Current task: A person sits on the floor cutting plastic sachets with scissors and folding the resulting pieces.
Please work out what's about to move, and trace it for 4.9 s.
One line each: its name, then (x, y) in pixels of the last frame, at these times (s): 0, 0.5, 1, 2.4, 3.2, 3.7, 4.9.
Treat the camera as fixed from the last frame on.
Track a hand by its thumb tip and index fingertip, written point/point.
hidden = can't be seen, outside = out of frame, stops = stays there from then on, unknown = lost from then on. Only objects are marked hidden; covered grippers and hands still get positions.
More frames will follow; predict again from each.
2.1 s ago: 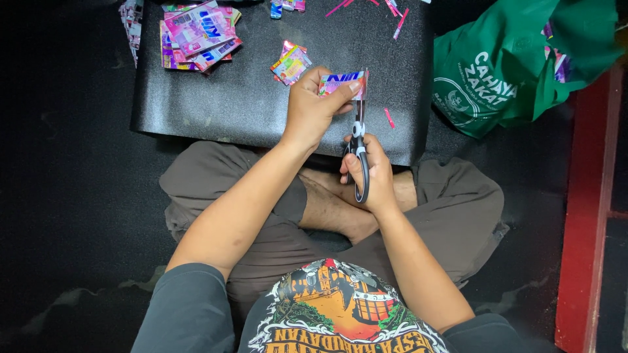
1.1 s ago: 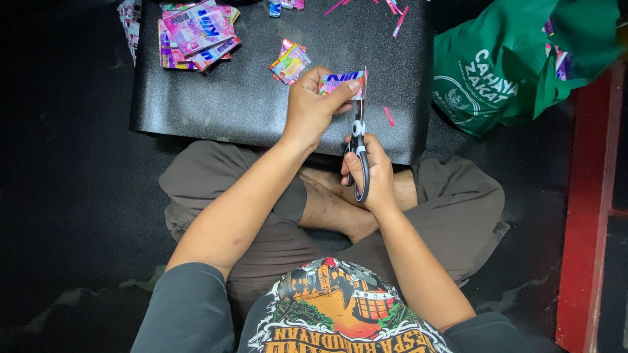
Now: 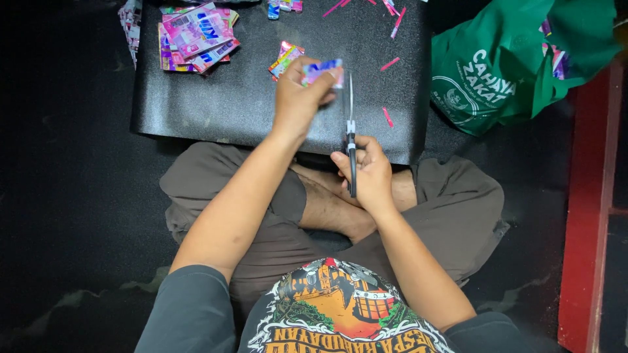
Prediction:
black and grey scissors: (351, 131) (349, 105) (339, 113) (339, 113) (339, 113) (339, 113) (364, 134)
pink Klin sachet piece: (323, 74) (278, 41) (280, 60) (338, 50) (365, 46) (293, 56) (293, 56)
red Klin sachet piece: hidden hidden hidden hidden (506, 52) (364, 98) (334, 79)
left hand: (333, 76)/(325, 69) (275, 51)/(272, 39) (289, 67)/(278, 52) (283, 56)/(271, 54) (300, 61)/(297, 56) (359, 100)/(349, 79) (344, 84)/(341, 75)
right hand: (337, 157)/(350, 142) (349, 127)/(365, 127) (369, 129)/(381, 108) (472, 68)/(483, 62) (535, 57)/(536, 57) (376, 113)/(379, 101) (349, 161)/(352, 138)

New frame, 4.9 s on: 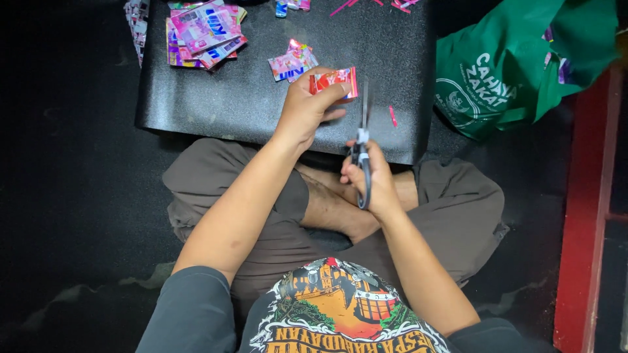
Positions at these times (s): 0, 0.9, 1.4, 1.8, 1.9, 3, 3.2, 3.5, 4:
left hand: (344, 88)/(341, 78) (352, 98)/(346, 82) (353, 100)/(348, 85) stops

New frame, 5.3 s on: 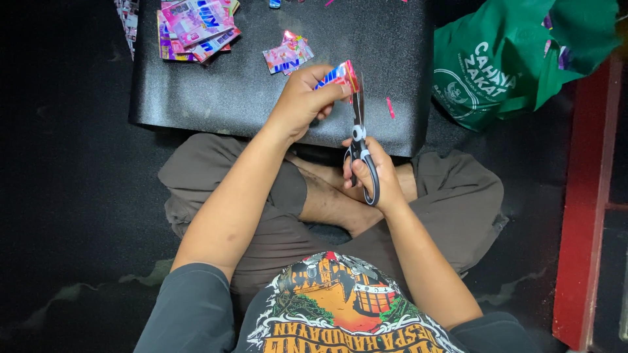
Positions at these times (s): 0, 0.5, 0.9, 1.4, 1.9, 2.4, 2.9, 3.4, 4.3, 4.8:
black and grey scissors: (359, 135) (355, 139) (354, 138) (354, 138) (354, 140) (354, 142) (354, 142) (358, 132) (346, 98) (360, 89)
red Klin sachet piece: (336, 78) (335, 89) (334, 90) (333, 91) (332, 92) (332, 94) (332, 95) (334, 94) (327, 83) (335, 95)
left hand: (346, 90)/(345, 87) (341, 106)/(338, 105) (342, 108)/(339, 107) (342, 109)/(339, 107) (343, 111)/(339, 109) (341, 112)/(338, 110) (342, 114)/(340, 110) (341, 110)/(340, 108) (338, 91)/(342, 86) (342, 111)/(349, 77)
right hand: (353, 159)/(346, 144) (348, 164)/(342, 148) (346, 163)/(342, 147) (345, 164)/(341, 148) (344, 166)/(340, 151) (347, 166)/(341, 153) (344, 166)/(340, 155) (341, 155)/(348, 144) (341, 117)/(357, 109) (366, 103)/(361, 95)

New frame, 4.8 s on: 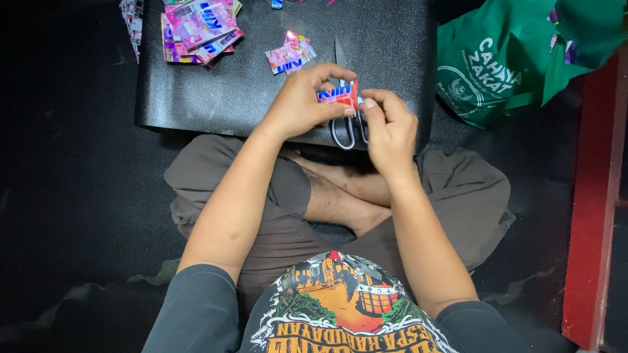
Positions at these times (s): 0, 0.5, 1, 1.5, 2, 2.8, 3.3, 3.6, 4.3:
red Klin sachet piece: (338, 97) (348, 107) hidden hidden hidden hidden hidden hidden hidden
thin red offcut strip: (319, 123) (319, 123) (319, 123) (319, 123) (329, 128) (388, 122) (383, 113) hidden hidden
left hand: (345, 113)/(351, 80) (357, 128)/(365, 81) (343, 81)/(341, 74) (312, 132)/(320, 109) (319, 126)/(312, 123) (373, 126)/(378, 113) (373, 121)/(370, 107) (372, 116)/(369, 95) (371, 117)/(370, 96)
right hand: (368, 105)/(364, 98) (360, 113)/(362, 112) outside (415, 58)/(415, 45) (405, 111)/(406, 101) (389, 147)/(395, 147) (383, 103)/(393, 105) unknown

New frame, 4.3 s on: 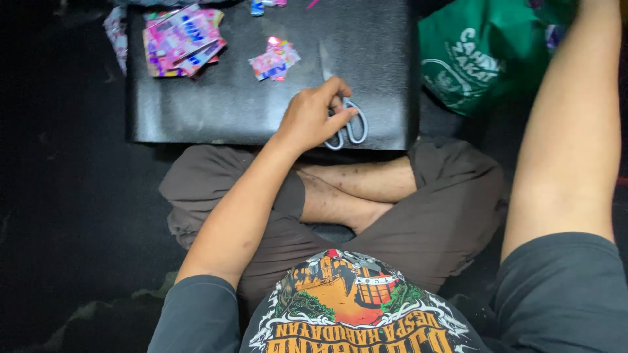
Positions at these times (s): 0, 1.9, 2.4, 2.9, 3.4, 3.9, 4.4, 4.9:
black and grey scissors: (336, 93) (336, 93) (336, 93) (336, 93) (336, 93) (336, 93) (348, 95) (365, 122)
blue-green Klin sachet piece: hidden hidden hidden hidden (348, 85) (344, 100) (314, 68) (334, 70)
left hand: (350, 116)/(346, 97) (346, 107)/(342, 94) (345, 108)/(343, 95) (345, 102)/(346, 96) (339, 87)/(342, 91) (352, 103)/(344, 88) (325, 69)/(318, 63) (348, 73)/(334, 59)
right hand: outside (503, 28)/(506, 27) unknown

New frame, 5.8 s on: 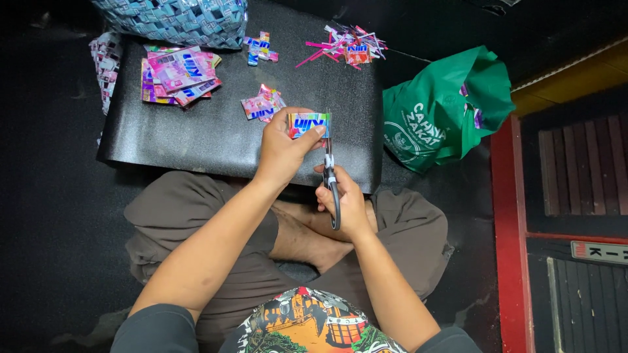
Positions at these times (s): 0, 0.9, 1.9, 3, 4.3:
black and grey scissors: (330, 164) (329, 163) (357, 155) (385, 136) (326, 157)
blue-green Klin sachet piece: (309, 125) (309, 127) (324, 131) (340, 148) (310, 124)
left hand: (321, 129)/(308, 114) (322, 130)/(309, 116) (330, 137)/(325, 128) (339, 154)/(337, 140) (321, 127)/(304, 114)
right hand: (315, 188)/(317, 172) (317, 186)/(318, 174) (342, 169)/(342, 159) (351, 157)/(369, 138) (317, 186)/(312, 167)

